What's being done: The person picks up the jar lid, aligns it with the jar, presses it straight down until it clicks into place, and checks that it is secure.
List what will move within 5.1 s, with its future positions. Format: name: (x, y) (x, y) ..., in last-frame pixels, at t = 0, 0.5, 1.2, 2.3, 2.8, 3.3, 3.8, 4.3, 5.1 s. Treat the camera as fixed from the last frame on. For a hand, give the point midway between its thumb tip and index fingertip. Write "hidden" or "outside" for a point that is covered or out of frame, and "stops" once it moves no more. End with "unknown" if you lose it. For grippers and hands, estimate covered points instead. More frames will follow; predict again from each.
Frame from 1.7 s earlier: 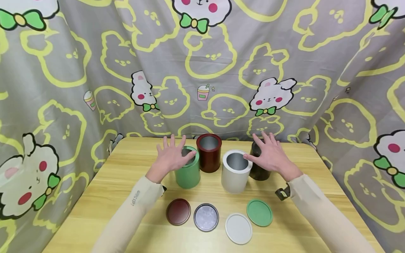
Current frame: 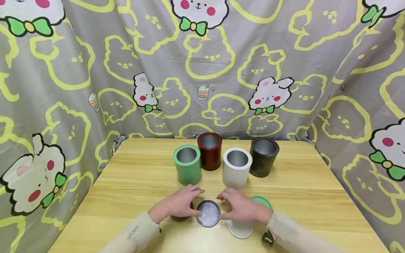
black round jar lid: (208, 214) (208, 214) (208, 214) (208, 210) (208, 205) (212, 196) (219, 179) (232, 167) (255, 153)
left hand: (203, 204) (203, 211) (201, 214) (202, 212) (202, 207) (204, 198) (211, 181) (225, 167) (249, 153)
right hand: (219, 210) (217, 211) (218, 214) (217, 210) (217, 204) (221, 196) (229, 180) (241, 166) (263, 154)

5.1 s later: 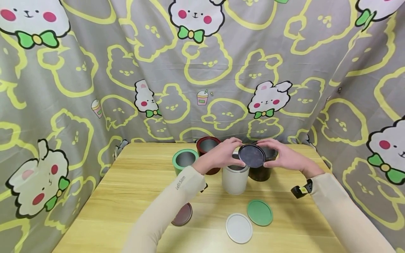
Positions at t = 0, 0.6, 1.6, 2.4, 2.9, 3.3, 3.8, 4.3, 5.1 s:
black round jar lid: (252, 156) (259, 152) (265, 148) stops
left hand: (245, 156) (253, 152) (260, 150) stops
right hand: (260, 156) (269, 151) (274, 148) (274, 151) (273, 150) stops

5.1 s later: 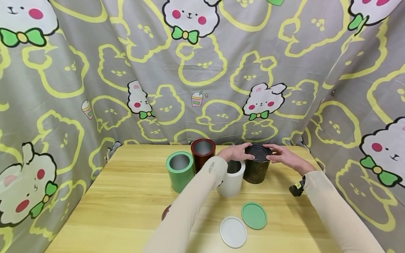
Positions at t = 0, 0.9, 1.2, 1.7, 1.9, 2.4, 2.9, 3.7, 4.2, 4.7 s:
right hand: (266, 151) (266, 150) (266, 151) (267, 150) (267, 148) (261, 154) (252, 178) (244, 221) (243, 227) (243, 230)

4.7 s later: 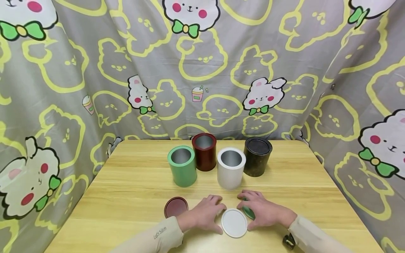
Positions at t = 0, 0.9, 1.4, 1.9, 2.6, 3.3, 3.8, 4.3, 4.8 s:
white round jar lid: (234, 223) (234, 222) (234, 218) (234, 210) (233, 200) (231, 186) (233, 175) (234, 165) (233, 161)
left hand: (225, 224) (226, 223) (226, 218) (225, 210) (224, 199) (223, 187) (224, 175) (227, 165) (226, 161)
right hand: (244, 221) (243, 222) (242, 218) (242, 211) (244, 200) (241, 186) (243, 175) (244, 164) (242, 161)

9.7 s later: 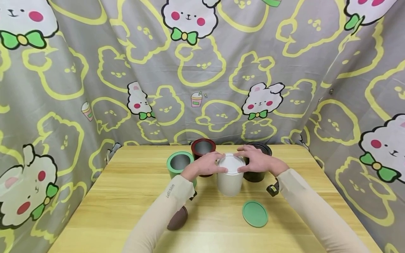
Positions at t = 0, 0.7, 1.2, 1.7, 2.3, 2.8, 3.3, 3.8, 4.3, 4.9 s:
left hand: (228, 163) (228, 165) (228, 165) (227, 162) (228, 167) (238, 192) (247, 210) (247, 214) stops
right hand: (236, 163) (236, 164) (236, 163) (237, 162) (245, 167) (253, 186) (259, 201) (261, 207) (262, 209) (262, 211)

